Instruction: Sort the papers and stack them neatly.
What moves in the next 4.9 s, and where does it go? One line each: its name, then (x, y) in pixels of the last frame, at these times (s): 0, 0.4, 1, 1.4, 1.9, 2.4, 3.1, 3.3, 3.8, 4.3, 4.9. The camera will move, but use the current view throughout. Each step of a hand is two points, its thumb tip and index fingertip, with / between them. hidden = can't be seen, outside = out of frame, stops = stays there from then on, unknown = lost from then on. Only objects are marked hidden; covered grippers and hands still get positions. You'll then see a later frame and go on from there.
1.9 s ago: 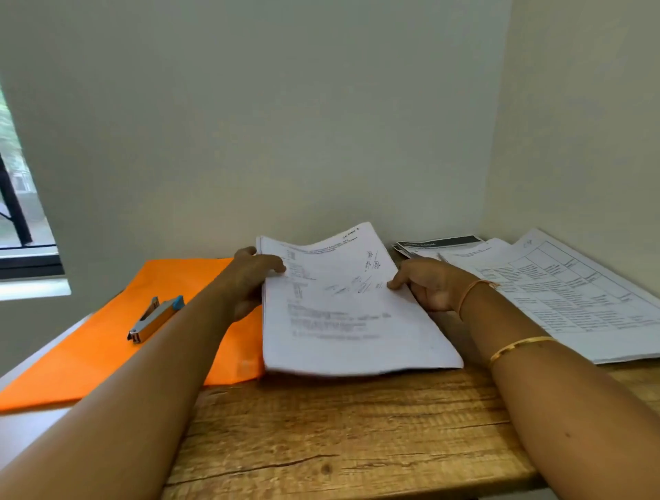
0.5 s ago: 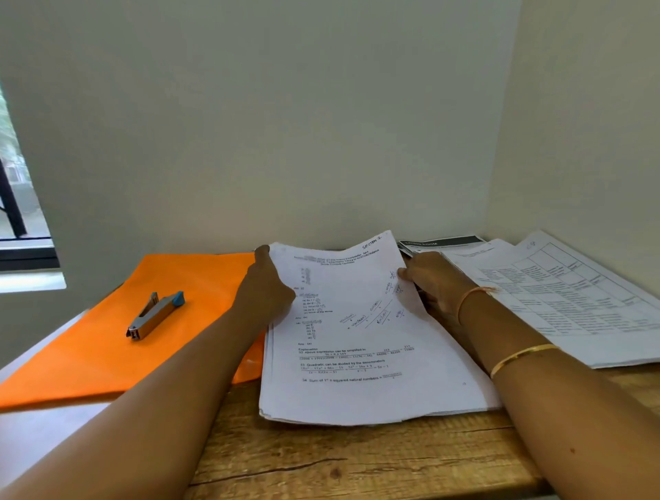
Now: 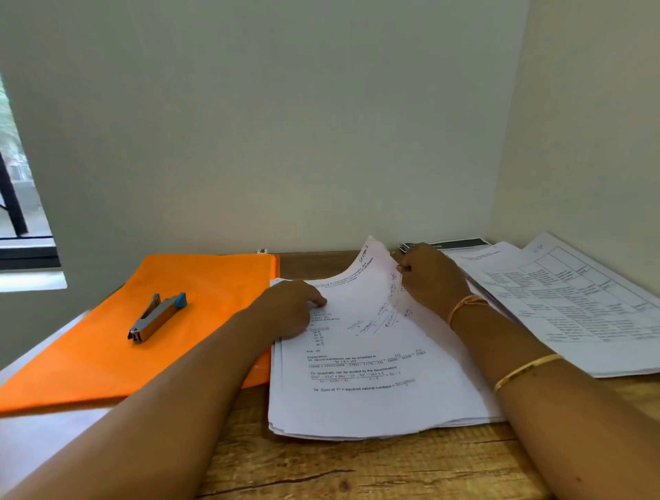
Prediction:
stack of printed papers: (361, 356) (363, 357) (367, 356) (367, 356) (367, 356) (359, 337) (286, 275) (273, 262) (253, 239) (221, 223) (237, 226)
printed sheet with math problems: (361, 348) (367, 349) (374, 350) (371, 351) (368, 343) (367, 315) (381, 294) (376, 306) (378, 311) (403, 318) (396, 336)
printed sheet with short questions: hidden hidden hidden hidden hidden hidden (286, 277) (273, 265) (253, 243) (223, 227) (238, 229)
left hand: (299, 306)/(325, 293) (353, 319)/(321, 311) (362, 298)/(316, 325) (353, 287)/(324, 306) (325, 305)/(284, 288) (290, 285)/(269, 281) (255, 251)/(260, 258) (229, 236)/(235, 246) (191, 227)/(201, 236) (155, 231)/(171, 236) (179, 238)/(178, 242)
right hand: (407, 263)/(398, 265) (392, 270)/(401, 283) (392, 281)/(371, 285) (387, 328)/(354, 299) (383, 304)/(385, 284) (411, 287)/(404, 278) (425, 279)/(416, 276) (416, 280)/(430, 254) (362, 321)/(376, 289) (390, 339)/(373, 299) (372, 299)/(375, 298)

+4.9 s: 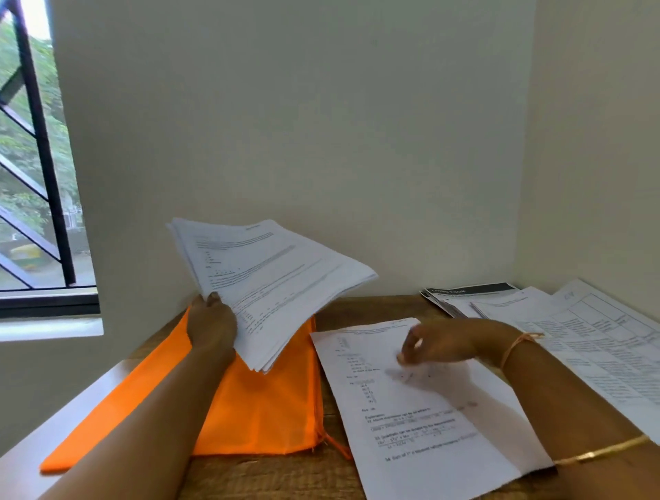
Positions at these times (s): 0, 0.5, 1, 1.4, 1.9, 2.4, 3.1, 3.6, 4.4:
stack of printed papers: (263, 280) (338, 303) (343, 311) (292, 305) (241, 283) (247, 284) (337, 302) (341, 309) (280, 291)
printed sheet with math problems: (421, 400) (453, 476) stops
printed sheet with short questions: (263, 280) (341, 303) (353, 301) (391, 304) (433, 346) (423, 375) (422, 447) stops
printed sheet with handwritten calculations: hidden hidden hidden (295, 305) (241, 283) (247, 284) (341, 302) (354, 304) (440, 279)
left hand: (210, 291)/(208, 294) (274, 282)/(282, 284) (283, 282)/(292, 283) (265, 282)/(272, 282) (197, 302)/(199, 302) (200, 300)/(201, 300) (275, 280)/(283, 278) (277, 279)/(286, 281) (230, 289)/(231, 294)
right hand: (395, 352)/(398, 350) (395, 298)/(394, 308) (408, 298)/(406, 305) (457, 304)/(447, 310) (475, 317)/(472, 317) (474, 337)/(473, 333) (395, 290)/(399, 301) (405, 295)/(405, 302) (493, 307)/(488, 298)

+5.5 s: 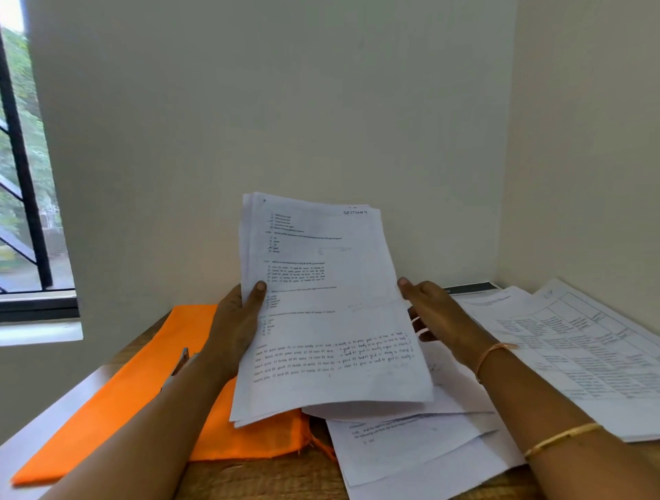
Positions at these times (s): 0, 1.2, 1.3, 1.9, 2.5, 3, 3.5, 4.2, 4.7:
stack of printed papers: (325, 304) (329, 312) (270, 313) (226, 291) (303, 299) (331, 315) (330, 316) (250, 293) (231, 291)
printed sheet with handwritten lines: (328, 304) (342, 308) (363, 308) (407, 351) (452, 398) stops
printed sheet with bold questions: hidden hidden (269, 314) (225, 291) (302, 300) (332, 316) (336, 317) (401, 333) (396, 370)
printed sheet with dense paragraphs: hidden hidden hidden hidden hidden hidden hidden (249, 293) (230, 292)
left hand: (264, 281)/(272, 280) (270, 284)/(279, 289) (263, 283)/(271, 288) (178, 313)/(183, 313) (246, 281)/(250, 283) (273, 285)/(281, 288) (272, 282)/(281, 291) (201, 300)/(201, 307) (192, 312)/(192, 318)
right hand: (399, 278)/(399, 302) (410, 292)/(417, 313) (431, 287)/(435, 307) (461, 311)/(454, 306) (431, 278)/(427, 300) (395, 289)/(408, 303) (404, 289)/(411, 312) (457, 301)/(450, 310) (444, 317)/(444, 323)

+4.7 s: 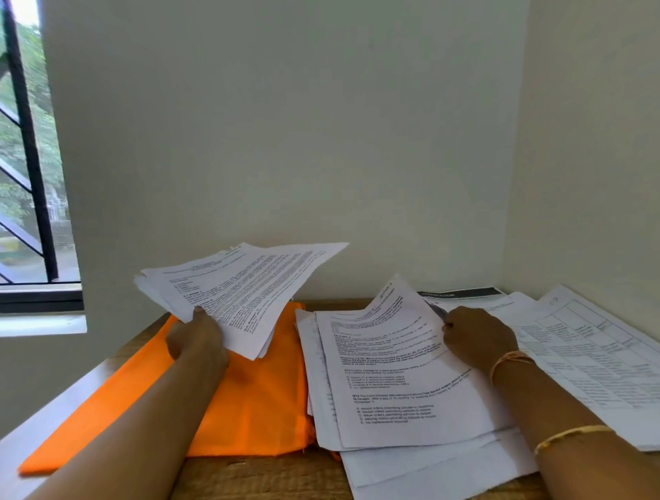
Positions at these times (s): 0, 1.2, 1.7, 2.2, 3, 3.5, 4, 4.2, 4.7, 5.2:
stack of printed papers: (237, 289) (332, 315) (279, 295) (236, 286) (311, 300) (370, 333) (379, 371) (383, 374) (397, 363) (401, 317)
printed sheet with math problems: (443, 476) (443, 476) (443, 476) (443, 476) (443, 476) (443, 476) (443, 476) (440, 475) (438, 474) (414, 410)
printed sheet with bold questions: (402, 371) (410, 436) (410, 436) (410, 436) (410, 436) (410, 436) (410, 436) hidden hidden hidden
printed sheet with dense paragraphs: (237, 289) (345, 312) (400, 317) (404, 356) (413, 410) (413, 410) (413, 410) hidden hidden hidden
left hand: (198, 308)/(198, 313) (275, 281)/(284, 285) (236, 282)/(244, 290) (186, 304)/(190, 313) (252, 276)/(261, 283) (293, 306)/(297, 317) (320, 330)/(296, 319) (328, 337)/(318, 316) (365, 352)/(337, 300) (345, 307)/(336, 307)
right hand: (449, 321)/(449, 327) (397, 298)/(390, 316) (463, 307)/(453, 297) (456, 323)/(453, 330) (416, 283)/(406, 301) (435, 319)/(435, 324) (435, 345)/(422, 315) (415, 341)/(428, 316) (441, 325)/(434, 319) (459, 302)/(456, 293)

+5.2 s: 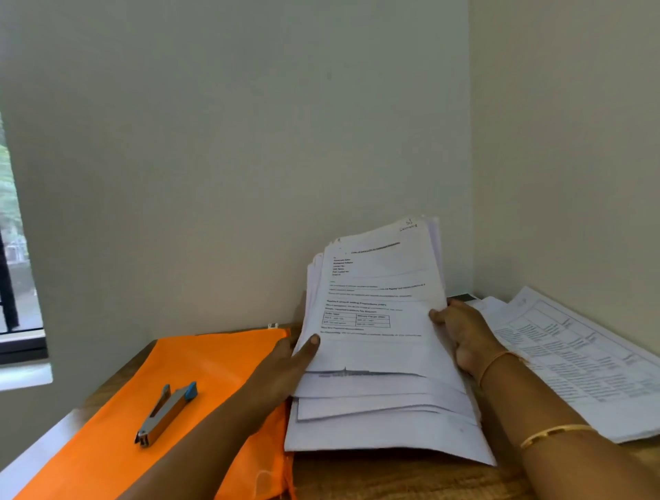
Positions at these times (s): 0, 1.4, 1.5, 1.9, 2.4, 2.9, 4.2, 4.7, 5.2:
stack of printed papers: (376, 335) (355, 291) (358, 276) (357, 280) (357, 278) (360, 279) (334, 311) (291, 296) (336, 294)
left hand: (318, 331)/(311, 331) (298, 317)/(293, 283) (299, 310)/(292, 278) (298, 307)/(291, 274) (313, 322)/(303, 294) (303, 327)/(296, 292) (313, 343)/(318, 329) (297, 327)/(291, 307) (256, 326)/(246, 315)
right hand: (432, 314)/(429, 304) (416, 278)/(413, 274) (418, 268)/(417, 263) (416, 273)/(414, 260) (406, 282)/(409, 273) (411, 274)/(419, 268) (391, 316)/(388, 312) (333, 333)/(328, 337) (409, 315)/(401, 303)

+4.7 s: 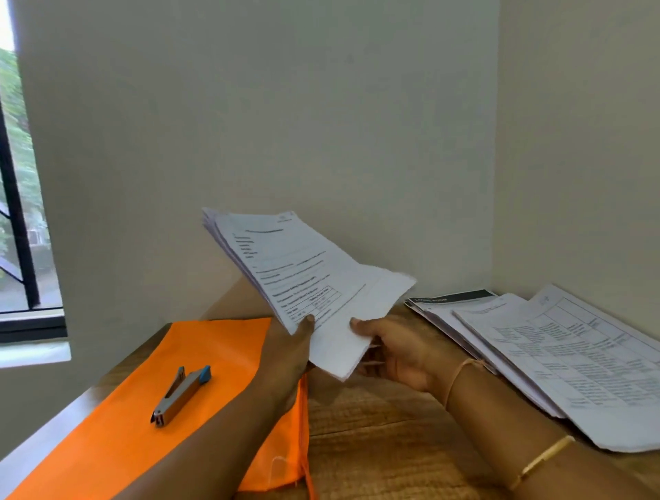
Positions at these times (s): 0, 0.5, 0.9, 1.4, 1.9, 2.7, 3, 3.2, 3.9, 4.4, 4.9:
stack of printed papers: (307, 283) (353, 283) (363, 280) (375, 288) (373, 290) (373, 292) (367, 286) (362, 289) (356, 358) (373, 382) (368, 385)
left hand: (313, 314)/(307, 294) (271, 313)/(261, 301) (334, 345)/(327, 317) (323, 334)/(318, 311) (323, 342)/(315, 322) (322, 347)/(313, 329) (285, 313)/(280, 312) (286, 319)/(273, 318) (310, 350)/(318, 326) (313, 358)/(300, 326) (344, 368)/(369, 348)
right hand: (350, 322)/(343, 326) (428, 307)/(419, 295) (451, 286)/(438, 291) (443, 303)/(434, 302) (440, 306)/(430, 304) (439, 314)/(430, 314) (439, 325)/(438, 314) (423, 341)/(421, 327) (430, 327)/(444, 316) (419, 351)/(421, 335) (405, 358)/(409, 351)

